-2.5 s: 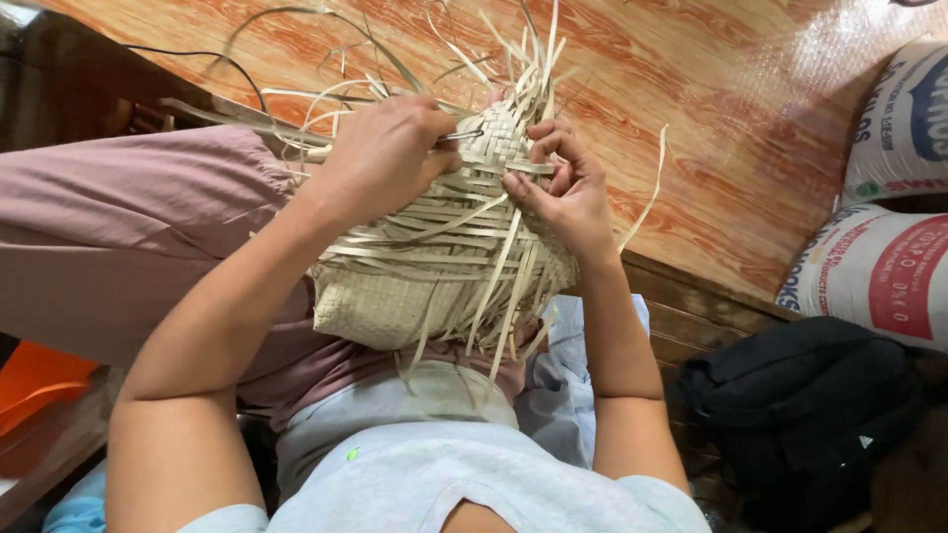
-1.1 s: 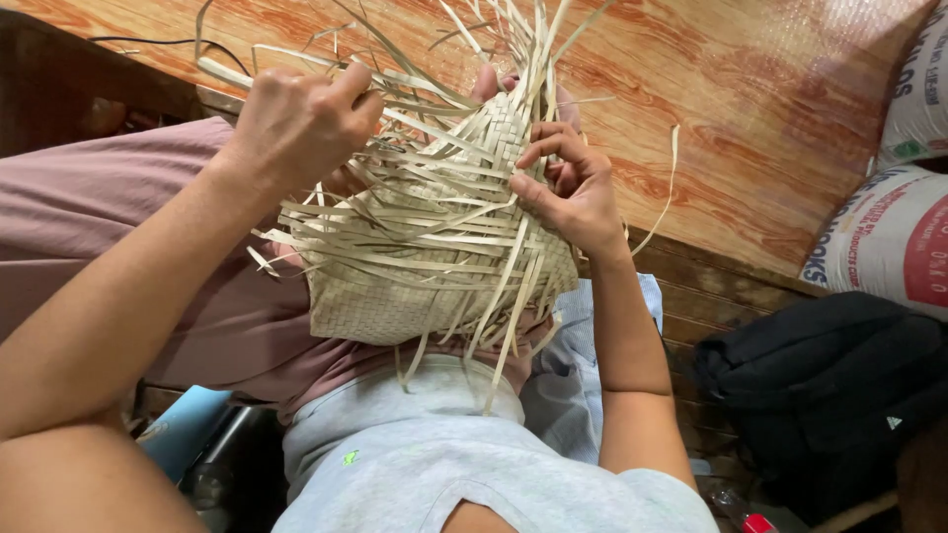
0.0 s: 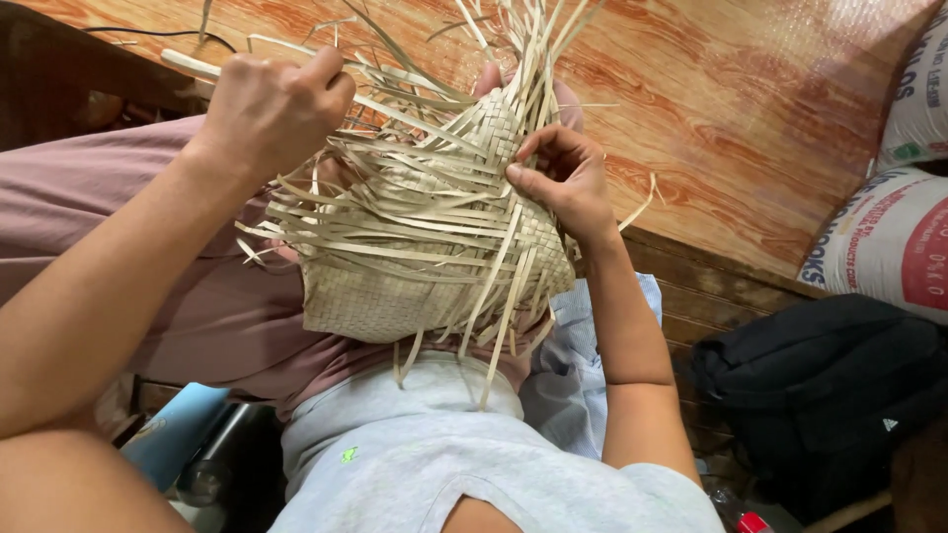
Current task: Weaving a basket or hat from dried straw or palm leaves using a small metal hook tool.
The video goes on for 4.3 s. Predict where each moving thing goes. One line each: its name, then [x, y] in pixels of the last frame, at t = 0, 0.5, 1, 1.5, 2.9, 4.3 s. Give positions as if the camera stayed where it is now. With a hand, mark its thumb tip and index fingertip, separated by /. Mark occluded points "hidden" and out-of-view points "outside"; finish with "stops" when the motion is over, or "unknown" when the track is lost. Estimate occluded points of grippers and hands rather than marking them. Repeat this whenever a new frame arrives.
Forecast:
partly woven straw basket: [438, 234] [441, 231] [454, 231] [464, 228] [457, 234] [451, 235]
small metal hook tool: hidden [333, 41] [499, 154] [509, 162] [520, 171] [515, 175]
left hand: [323, 70]/[309, 92] [368, 73]/[324, 27] [459, 158]/[483, 142] [459, 171]/[492, 154] [491, 170]/[498, 167] [455, 170]/[498, 167]
right hand: [511, 177]/[524, 155] [522, 185]/[527, 186] [518, 203]/[521, 198] [536, 192]/[572, 211] [541, 192]/[555, 217] [537, 206]/[547, 182]

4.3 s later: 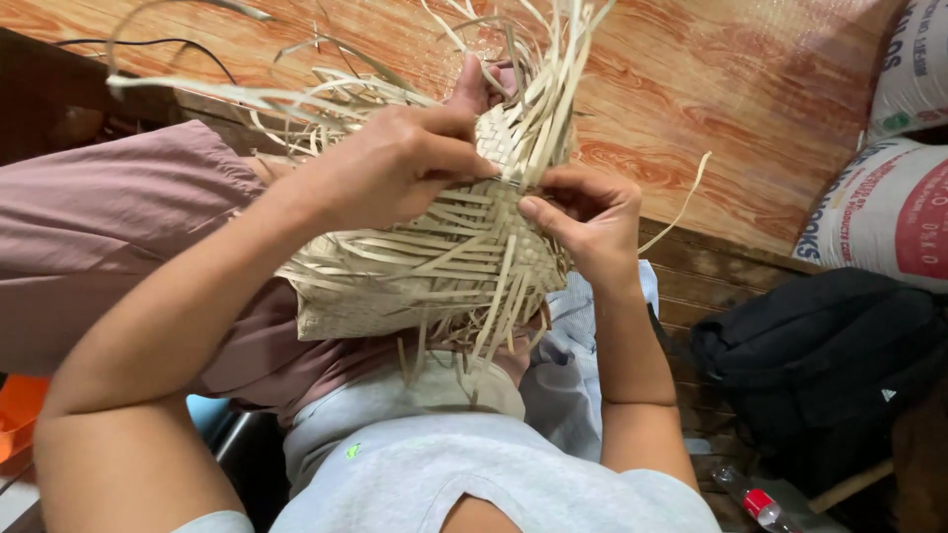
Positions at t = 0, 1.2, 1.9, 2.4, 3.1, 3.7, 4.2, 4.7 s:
partly woven straw basket: [441, 241] [455, 251] [458, 240] [456, 240] [456, 241] [460, 243] stops
small metal hook tool: [505, 181] hidden [525, 172] stops
left hand: [443, 177]/[488, 172] [485, 183]/[490, 194] [460, 172]/[502, 168] [470, 179]/[505, 169] [461, 176]/[498, 171] [469, 176]/[509, 177] [462, 178]/[507, 175] [461, 174]/[499, 173]

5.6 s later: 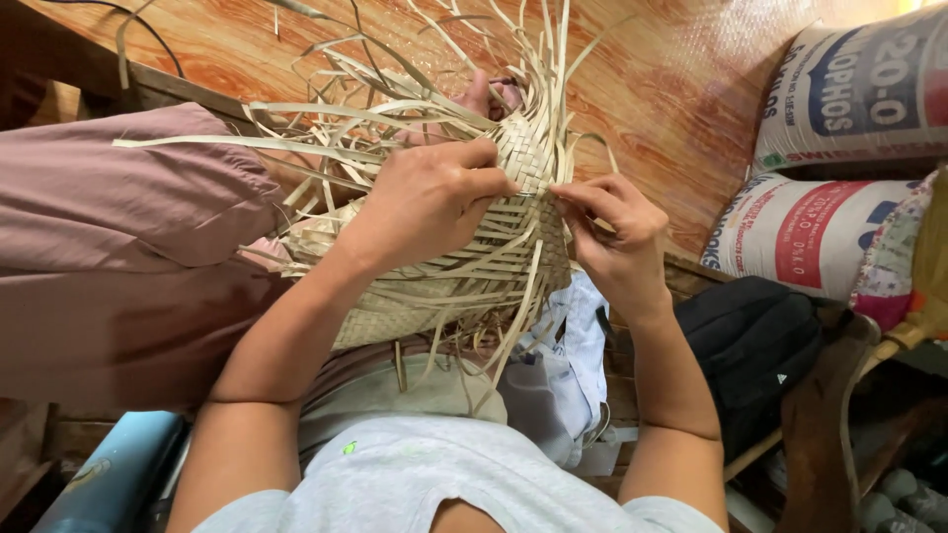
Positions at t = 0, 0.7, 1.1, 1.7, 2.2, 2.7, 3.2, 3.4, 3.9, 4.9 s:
partly woven straw basket: [456, 252] [461, 251] [464, 252] [463, 252] [466, 251] [469, 254] [468, 232] [500, 238] [503, 259] [495, 275]
small metal hook tool: [524, 194] [535, 191] [536, 194] [525, 194] [519, 170] [474, 183] [247, 105] [344, 130] [579, 191] [557, 186]
left hand: [490, 187]/[492, 200] [504, 183]/[498, 200] [502, 185]/[502, 200] [488, 192]/[485, 198] [505, 186]/[502, 177] [470, 198]/[454, 195] [220, 122]/[182, 115] [375, 99]/[377, 76] [544, 164]/[567, 172] [553, 196]/[554, 188]
right hand: [559, 198]/[549, 187] [557, 197]/[563, 182] [570, 197]/[575, 194] [566, 204]/[572, 198] [536, 193]/[551, 175] [519, 211]/[545, 207] [548, 188]/[577, 157] [570, 193]/[603, 155] [580, 194]/[591, 186] [551, 207]/[564, 203]

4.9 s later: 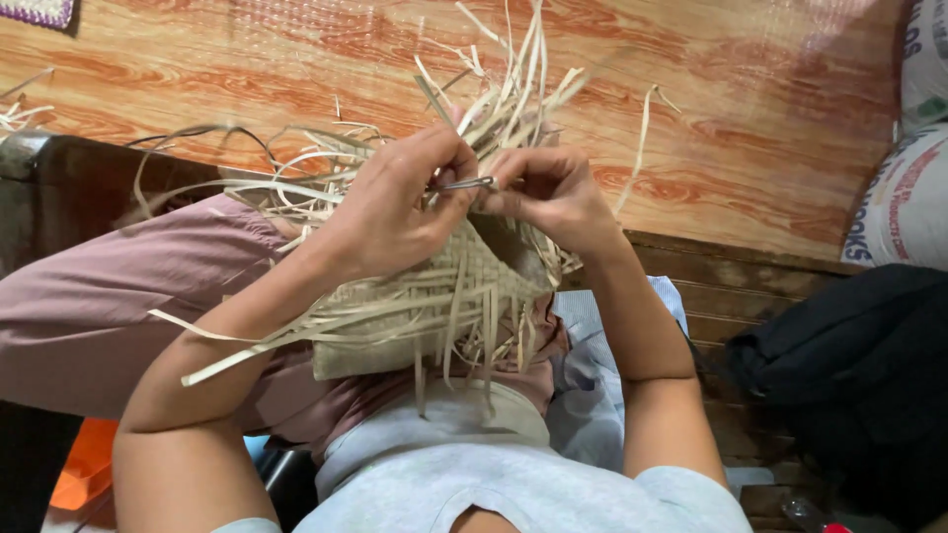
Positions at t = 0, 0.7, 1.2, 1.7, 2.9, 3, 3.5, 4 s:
partly woven straw basket: [432, 274] [425, 276] [424, 276] [416, 280] [423, 263] [422, 259] [430, 255] [429, 254]
small metal hook tool: [467, 184] [479, 212] [473, 173] [443, 173] [450, 160] [440, 144] [410, 144] [385, 151]
left hand: [468, 193]/[462, 186] [482, 172]/[490, 157] [449, 185]/[460, 178] [473, 208]/[459, 234] [433, 166]/[435, 172] [418, 153]/[425, 163] [361, 165]/[368, 168] [361, 172]/[373, 173]
right hand: [479, 204]/[491, 198] [504, 180]/[523, 165] [482, 172]/[492, 162] [466, 184]/[470, 178] [494, 189]/[518, 139] [497, 190]/[511, 160] [503, 199]/[514, 189] [499, 203]/[505, 181]

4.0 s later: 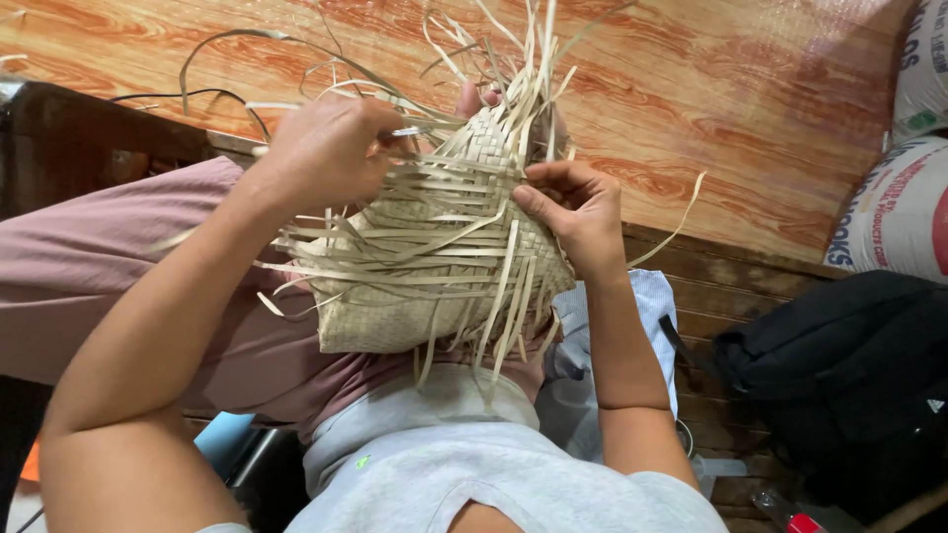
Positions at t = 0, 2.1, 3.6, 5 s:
partly woven straw basket: [441, 244] [403, 248] [423, 247] [420, 243]
small metal hook tool: [403, 132] hidden hidden [467, 170]
left hand: [377, 153]/[389, 154] [119, 174]/[123, 161] [414, 155]/[435, 162] [453, 169]/[455, 172]
right hand: [518, 197]/[526, 174] [521, 182]/[530, 202] [502, 166]/[500, 161] [663, 115]/[658, 146]

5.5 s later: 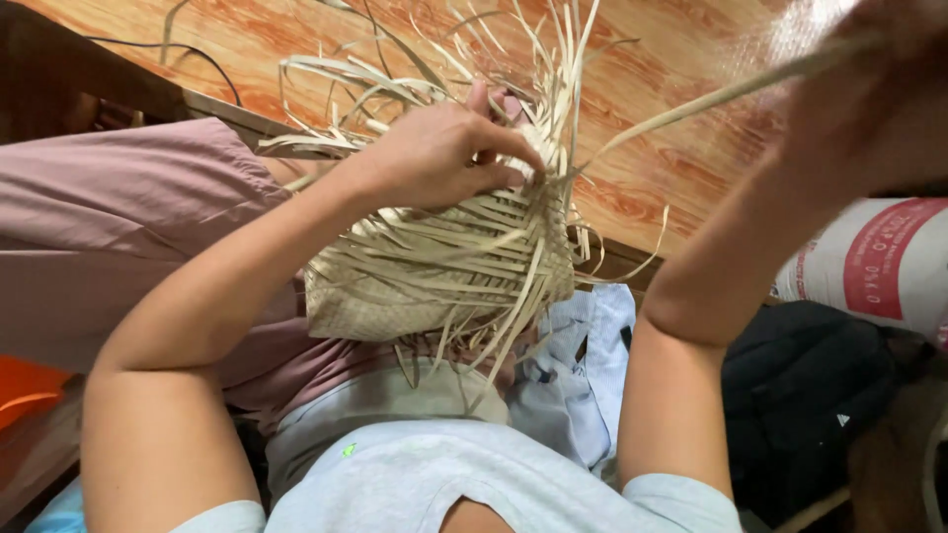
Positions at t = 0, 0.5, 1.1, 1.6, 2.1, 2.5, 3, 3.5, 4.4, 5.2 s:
small metal hook tool: [524, 184] hidden hidden hidden hidden hidden hidden hidden hidden [522, 151]
left hand: [516, 177]/[536, 169] [523, 172]/[538, 160] [511, 172]/[515, 156] [515, 170]/[518, 163] [517, 164]/[515, 161] [525, 178]/[531, 173] [511, 163]/[524, 174] [512, 169]/[524, 178] [510, 163]/[513, 172] [484, 147]/[491, 154]
right hand: [943, 44]/outside outside [547, 134]/[556, 132] outside [543, 171]/[548, 181] [551, 162]/[551, 170] [572, 194]/[574, 209] [562, 186]/[572, 203] [552, 175]/[565, 173] [533, 158]/[541, 144]

